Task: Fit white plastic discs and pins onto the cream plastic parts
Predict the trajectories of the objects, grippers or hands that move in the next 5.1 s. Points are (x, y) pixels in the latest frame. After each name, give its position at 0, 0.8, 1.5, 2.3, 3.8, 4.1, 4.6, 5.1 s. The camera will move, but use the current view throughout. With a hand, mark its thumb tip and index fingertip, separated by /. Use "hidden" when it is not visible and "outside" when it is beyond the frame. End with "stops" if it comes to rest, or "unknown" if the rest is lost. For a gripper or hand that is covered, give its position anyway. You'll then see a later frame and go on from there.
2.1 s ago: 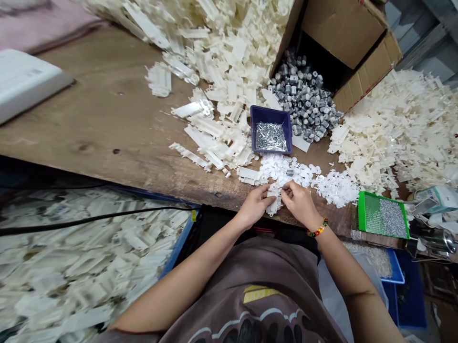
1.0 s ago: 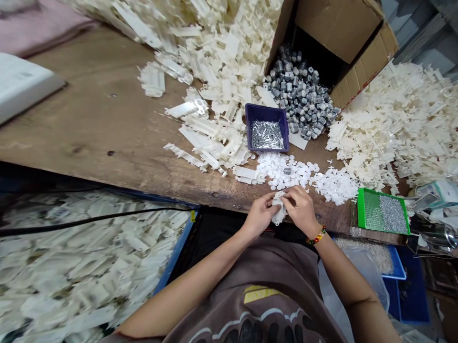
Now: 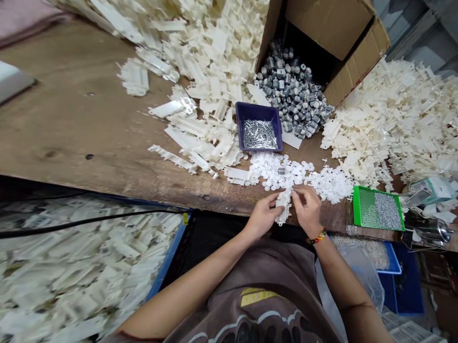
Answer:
cream plastic base plate: (283, 206) (271, 202) (273, 175) (286, 186) (280, 195) (279, 194) (277, 200) (267, 190)
grey metal cylinder: (281, 171) (281, 171) (283, 176) (292, 187) hidden hidden hidden hidden
cream plastic cover plate: hidden hidden hidden (333, 132) (281, 190) (281, 191) (279, 197) (268, 187)
left hand: (288, 208)/(289, 194) (277, 202)/(279, 188) (283, 180)/(276, 169) (292, 190)/(288, 177) (286, 203)/(291, 181) (287, 204)/(288, 182) (286, 207)/(288, 187) (273, 204)/(275, 181)
right hand: (295, 192)/(292, 194) (275, 196)/(269, 198) (280, 180)/(281, 179) (334, 131)/(335, 129) (289, 189)/(283, 184) (289, 186)/(288, 186) (286, 188)/(293, 198) (268, 188)/(278, 196)

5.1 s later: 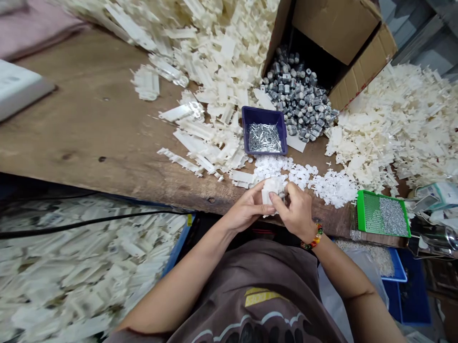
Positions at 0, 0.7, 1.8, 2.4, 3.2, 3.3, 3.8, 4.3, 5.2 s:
cream plastic base plate: (271, 194) (259, 187) hidden hidden hidden hidden hidden hidden hidden
cream plastic base plate: (241, 178) (241, 178) (238, 176) (247, 197) (257, 196) stops
cream plastic cover plate: (273, 191) (260, 185) hidden hidden hidden hidden hidden hidden hidden
small metal pins: hidden hidden hidden (262, 139) (265, 179) (265, 179) (266, 182) (266, 183) (264, 189)
left hand: (278, 208)/(279, 186) (262, 209)/(266, 186) unknown
right hand: (272, 193)/(283, 201) (254, 191)/(263, 191) (244, 183)/(246, 182) (266, 141)/(262, 144) (264, 178)/(267, 180) (264, 180)/(267, 182) (266, 182)/(267, 184) (266, 184)/(266, 186) (265, 189)/(265, 195)

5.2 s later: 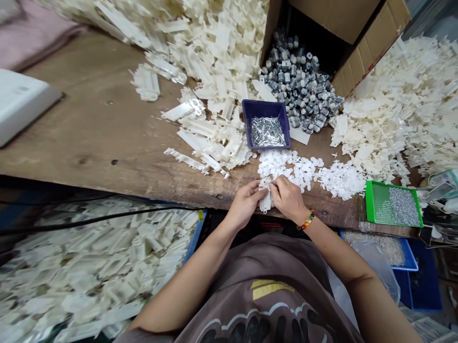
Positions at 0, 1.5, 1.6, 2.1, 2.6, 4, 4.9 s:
cream plastic base plate: (266, 194) (280, 204) (282, 202) (285, 199) (283, 199) (288, 203) (301, 206)
white plastic disc: hidden hidden hidden (285, 172) (290, 187) hidden hidden
left hand: (272, 189)/(271, 184) (285, 204)/(282, 191) (290, 203)/(287, 191) (292, 201)/(289, 188) (291, 201)/(287, 189) (294, 206)/(292, 194) (307, 211)/(305, 197)
right hand: (271, 184)/(271, 189) (293, 162)/(292, 162) (292, 163)/(291, 162) (287, 172)/(286, 175) (291, 190)/(291, 191) (321, 178)/(320, 183) (323, 190)/(317, 188)

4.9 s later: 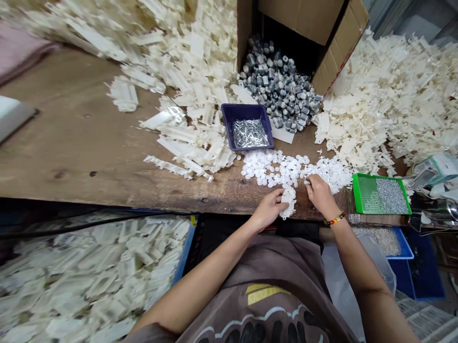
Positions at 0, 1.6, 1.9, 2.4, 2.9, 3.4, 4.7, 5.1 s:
cream plastic base plate: (288, 202) (279, 180) (283, 176) (283, 169) (275, 166) (282, 175) (281, 175) (279, 177)
grey metal cylinder: hidden hidden (293, 135) (294, 144) (283, 168) (288, 174) hidden hidden
cream plastic cover plate: hidden hidden hidden hidden hidden (326, 122) (284, 177) (281, 180)
left hand: (293, 206)/(292, 193) (284, 182)/(284, 173) (289, 179)/(288, 168) (289, 174)/(286, 164) (286, 173)/(277, 161) (290, 179)/(286, 169) (286, 181)/(284, 163) (281, 184)/(281, 164)
right hand: (309, 185)/(304, 183) (291, 137)/(287, 135) (292, 138)/(291, 139) (295, 140)/(295, 141) (285, 169)/(281, 171) (322, 126)/(321, 133) (287, 181)/(283, 176) (278, 182)/(277, 175)

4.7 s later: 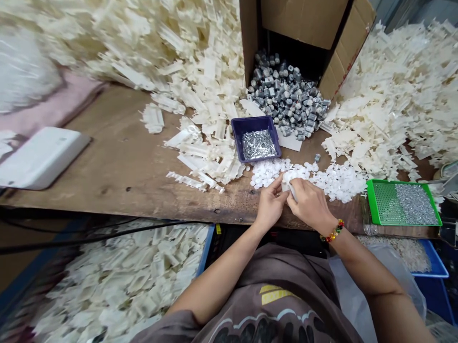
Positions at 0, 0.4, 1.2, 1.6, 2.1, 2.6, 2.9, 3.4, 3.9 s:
cream plastic base plate: (288, 186) (285, 189) (282, 207) (282, 206) (266, 200) (261, 205) (262, 206) (268, 202) (265, 201)
cream plastic cover plate: (291, 188) (287, 191) (284, 204) (282, 203) (267, 198) (260, 201) (262, 202) (269, 200) (266, 197)
left hand: (292, 192)/(290, 173) (287, 195)/(288, 175) (290, 210)/(291, 191) (287, 214)/(285, 188) (269, 218)/(272, 190) (264, 218)/(268, 192) (263, 219)/(269, 192) (269, 216)/(272, 190) (269, 211)/(272, 191)
right hand: (293, 192)/(289, 187) (283, 194)/(282, 187) (288, 194)/(296, 204) (283, 190)/(292, 201) (262, 205)/(271, 208) (262, 195)/(264, 199) (264, 197)/(265, 200) (262, 199)/(271, 200) (265, 202)/(275, 204)

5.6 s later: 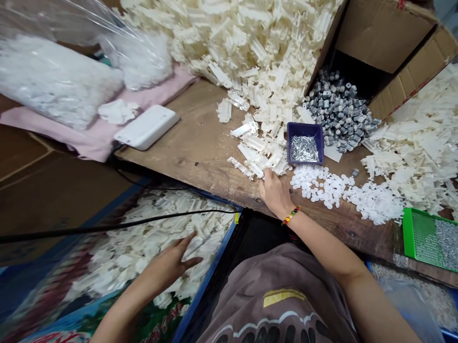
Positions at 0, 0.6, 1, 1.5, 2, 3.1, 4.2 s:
cream plastic base plate: (263, 177) (286, 203) (299, 205) (299, 207) (298, 208) (303, 213) (304, 214)
small metal pins: hidden (304, 148) (305, 153) (305, 193) (301, 196) hidden hidden
left hand: (213, 254)/(213, 233) (298, 205)/(295, 200) (305, 200)/(304, 197) (305, 201)/(305, 196) (305, 202)/(306, 196) (311, 213)/(309, 203) (311, 214)/(309, 202)
right hand: (263, 180)/(263, 177) (308, 151)/(305, 155) (305, 156)/(306, 160) (307, 191)/(307, 195) (304, 195)/(303, 198) (314, 201)/(313, 201) (317, 198)/(316, 200)

